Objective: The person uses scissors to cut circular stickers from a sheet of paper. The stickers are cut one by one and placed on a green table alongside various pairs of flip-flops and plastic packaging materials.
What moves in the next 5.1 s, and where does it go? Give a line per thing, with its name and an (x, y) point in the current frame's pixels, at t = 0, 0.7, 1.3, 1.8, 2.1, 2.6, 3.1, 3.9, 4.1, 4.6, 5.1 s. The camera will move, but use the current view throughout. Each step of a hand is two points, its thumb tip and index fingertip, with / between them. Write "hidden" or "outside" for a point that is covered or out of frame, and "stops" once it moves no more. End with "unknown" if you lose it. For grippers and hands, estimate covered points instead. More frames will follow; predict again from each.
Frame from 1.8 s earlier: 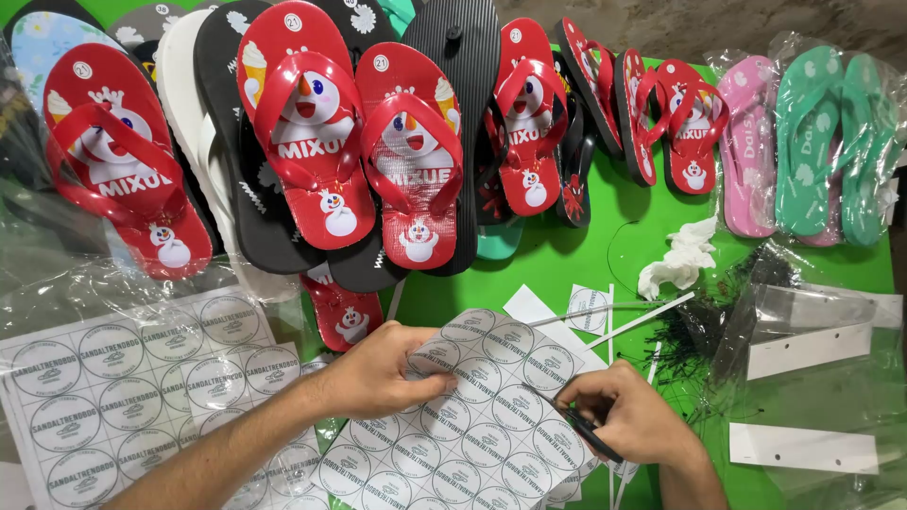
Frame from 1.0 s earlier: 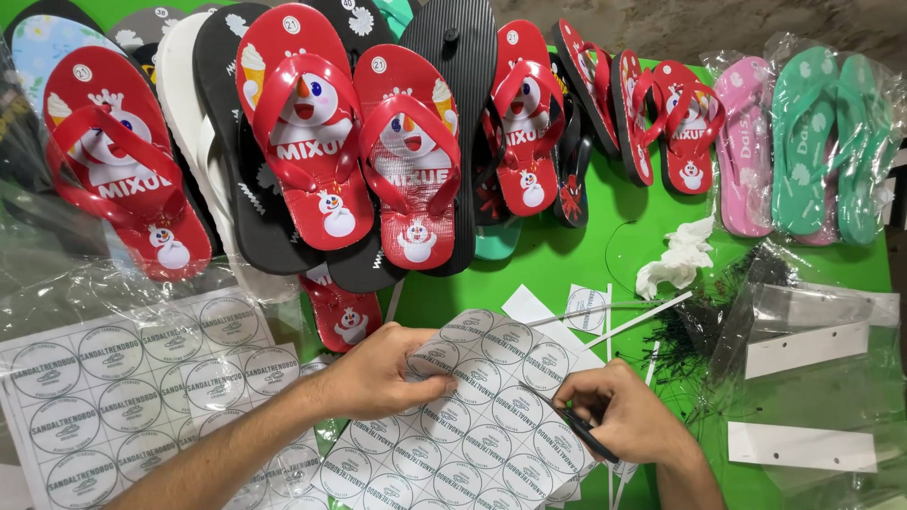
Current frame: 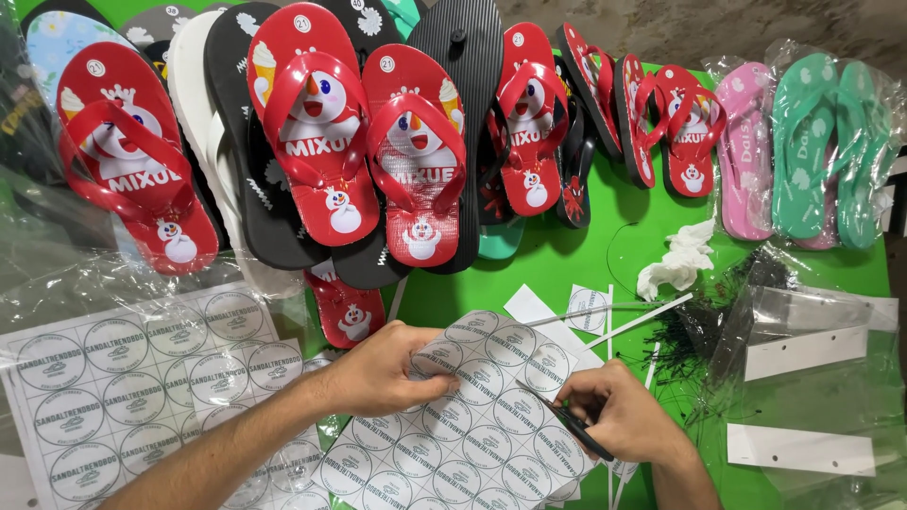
black-handled scissors: (570, 418) (567, 417) (563, 417) (561, 417) (559, 417) (556, 416) stops
left hand: (455, 385)/(453, 383) (455, 385)/(452, 383) (456, 386)/(459, 381) (454, 387)/(464, 380) (454, 388)/(463, 381) (454, 389)/(462, 383) (455, 391)/(456, 388) (460, 386)/(472, 369) (460, 385)/(471, 371) stops
right hand: (560, 425)/(564, 427) (551, 425)/(560, 426) (549, 426)/(557, 427) (546, 425)/(554, 428) (547, 429)/(553, 427) (546, 426)/(543, 422) (543, 425)/(542, 424) (539, 425)/(539, 422) stops

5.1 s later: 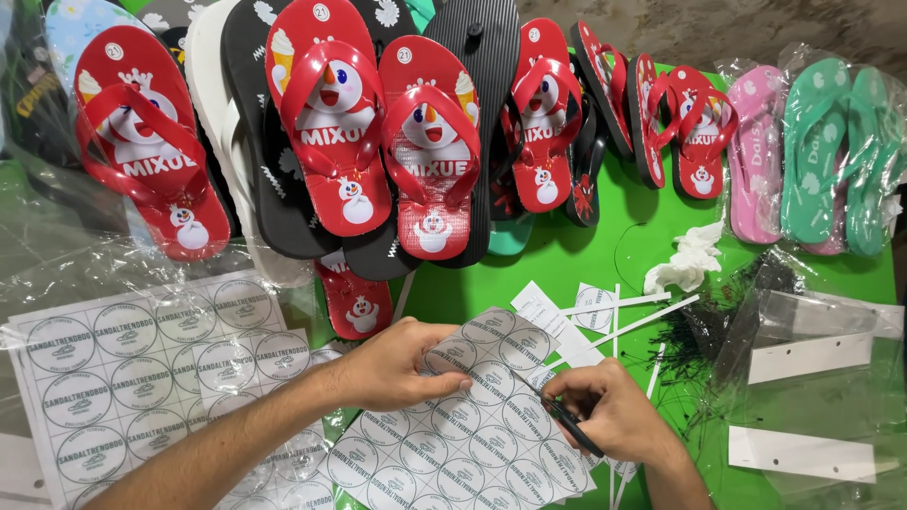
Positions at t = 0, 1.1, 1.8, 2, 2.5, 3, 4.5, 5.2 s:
left hand: (468, 383)/(475, 371) (471, 389)/(474, 379) (473, 390)/(480, 379) (472, 392)/(480, 378) (472, 394)/(482, 379) (472, 396)/(485, 379) stops
right hand: (548, 425)/(541, 416) (543, 422)/(540, 417) (538, 415)/(537, 415) (537, 419)/(538, 416) (532, 421)/(536, 417) (532, 420)/(535, 414) (524, 425)/(527, 416) (522, 421)/(526, 414)

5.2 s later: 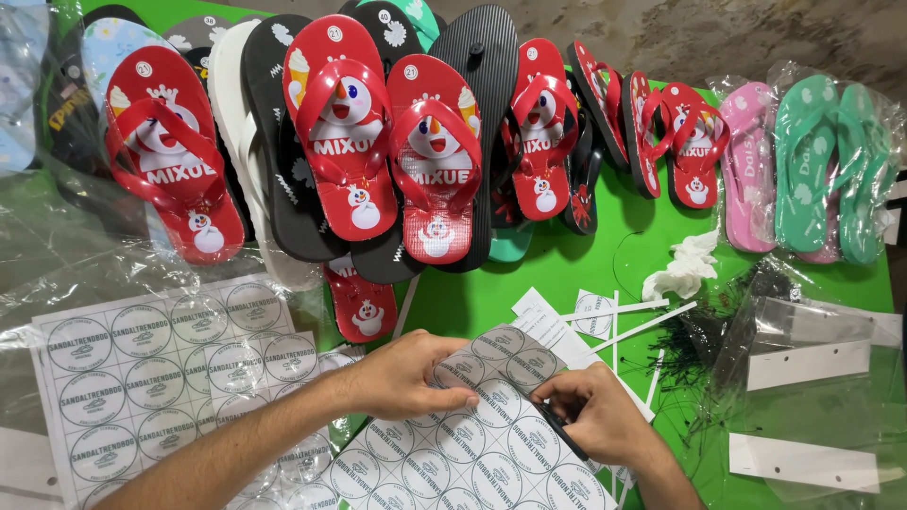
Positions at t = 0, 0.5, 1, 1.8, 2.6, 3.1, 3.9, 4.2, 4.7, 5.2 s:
black-handled scissors: (550, 418) (548, 418) (547, 416) (546, 419) (542, 419) (543, 419) (581, 418) (623, 381) (621, 368) (621, 364)
partly cut sheet of round stickers: (471, 436) (470, 436) (471, 435) (469, 435) (470, 431) (470, 432) (456, 444) (448, 451) stops
left hand: (475, 403)/(490, 382) (477, 402)/(487, 382) (476, 403)/(486, 384) (474, 400)/(493, 383) (481, 375)/(458, 387) (481, 376)/(448, 387) (471, 377)/(454, 387) (471, 385)/(470, 388) (470, 392)/(451, 403) (463, 385)/(451, 396)
right hand: (523, 423)/(527, 417) (521, 423)/(527, 416) (521, 422)/(524, 416) (532, 422)/(521, 410) (520, 422)/(524, 418) (520, 419)/(525, 420) (555, 451)/(577, 420) (585, 393)/(636, 382) (597, 394)/(627, 375) (599, 386)/(623, 377)

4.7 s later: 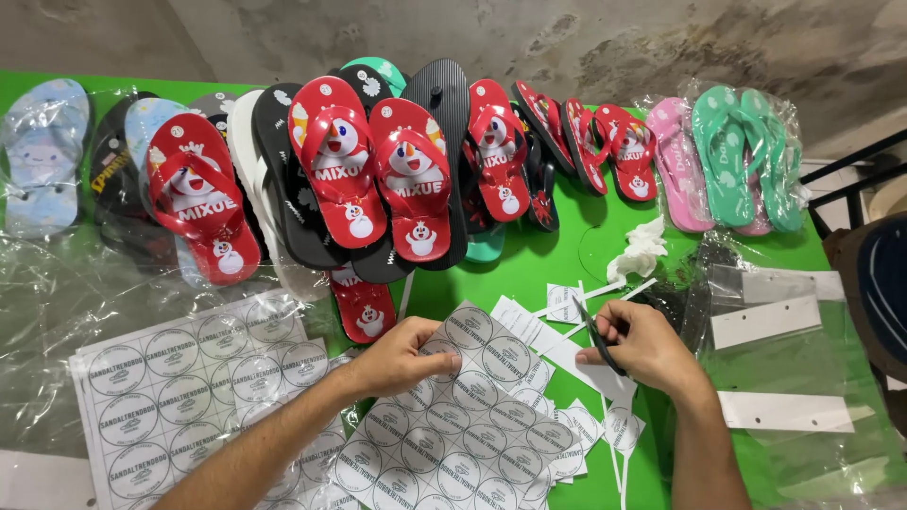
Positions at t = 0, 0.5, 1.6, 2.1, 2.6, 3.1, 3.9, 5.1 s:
left hand: (465, 362)/(450, 372) (459, 361)/(450, 371) (463, 365)/(453, 375) (458, 369)/(450, 380) (459, 369)/(450, 380) (462, 371)/(453, 382) (462, 372)/(455, 384) (467, 354)/(465, 362)
right hand: (581, 366)/(604, 345) (583, 362)/(602, 350) (573, 372)/(591, 357) (576, 372)/(591, 356) (583, 372)/(586, 352) (582, 366)/(585, 356) (584, 359)/(574, 349) (543, 351)/(505, 309)

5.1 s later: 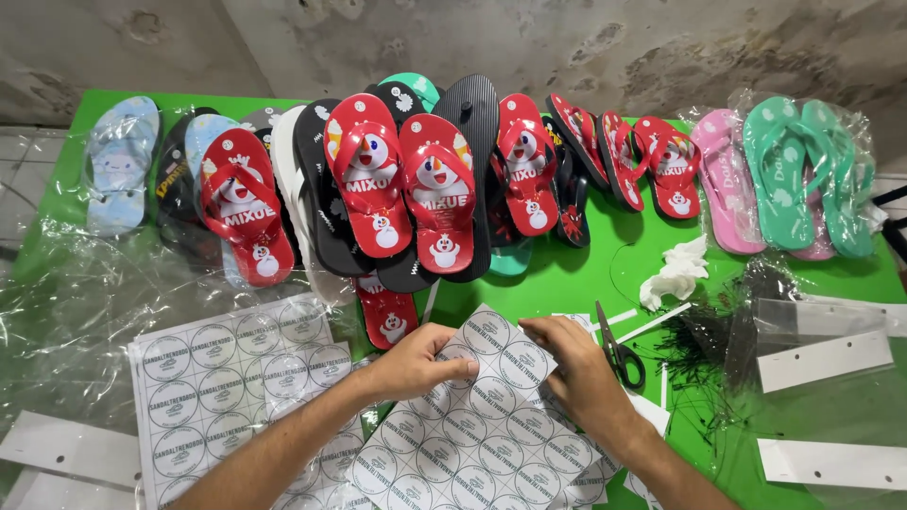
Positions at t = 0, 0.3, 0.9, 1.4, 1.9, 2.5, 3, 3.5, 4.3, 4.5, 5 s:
partly cut sheet of round stickers: (476, 424) (480, 418) (483, 436) (513, 441) (506, 448) (500, 472) (497, 464) (500, 460) (495, 489) stops
clear plastic wrapper: (248, 344) (248, 344) (248, 344) (248, 344) (248, 344) (248, 344) (248, 344) (277, 396) (266, 410) (263, 398) (265, 387)
left hand: (481, 367)/(479, 374) (480, 367)/(483, 372) (487, 388)/(491, 385) (499, 397)/(488, 401) (496, 402)/(490, 405) (490, 433)/(496, 424) (411, 367)/(384, 370) (295, 326)/(276, 360) outside outside outside/(350, 489)
right hand: (563, 370)/(524, 324) (547, 368)/(527, 331) (566, 376)/(532, 358) unknown

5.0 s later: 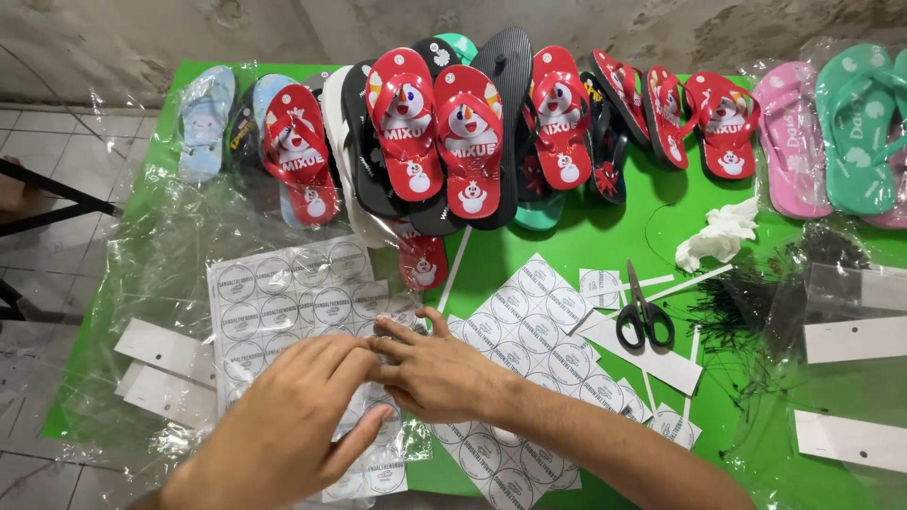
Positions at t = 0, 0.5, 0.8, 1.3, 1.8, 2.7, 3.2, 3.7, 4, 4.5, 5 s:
black-handled scissors: (641, 313) (641, 313) (641, 313) (641, 313) (641, 313) (641, 313) (632, 312) (635, 307) (638, 307) (640, 306) (679, 296)
partly cut sheet of round stickers: (527, 363) (527, 363) (527, 363) (527, 363) (527, 363) (527, 363) (516, 373) (504, 368) (502, 356) (498, 362) (510, 369)
clear plastic wrapper: (312, 312) (319, 300) (309, 295) (281, 283) (210, 223) stops
left hand: (391, 417)/(370, 382) (394, 426)/(349, 346) (373, 428)/(352, 340) (396, 408)/(318, 328) (327, 373)/(285, 305) (455, 387)/(474, 328) (542, 342)/(507, 271) (519, 305)/(517, 297) (517, 296)/(517, 298) (508, 322)/(516, 308) (524, 328)/(531, 311)
right hand: (383, 390)/(366, 377) (428, 318)/(416, 304) (405, 313)/(395, 300) (354, 303)/(339, 282) (357, 297)/(326, 258) (602, 321)/(596, 284) (623, 331)/(632, 283) (625, 322)/(632, 282) (628, 320)/(656, 288) (640, 317)/(654, 284) (674, 319)/(672, 279)

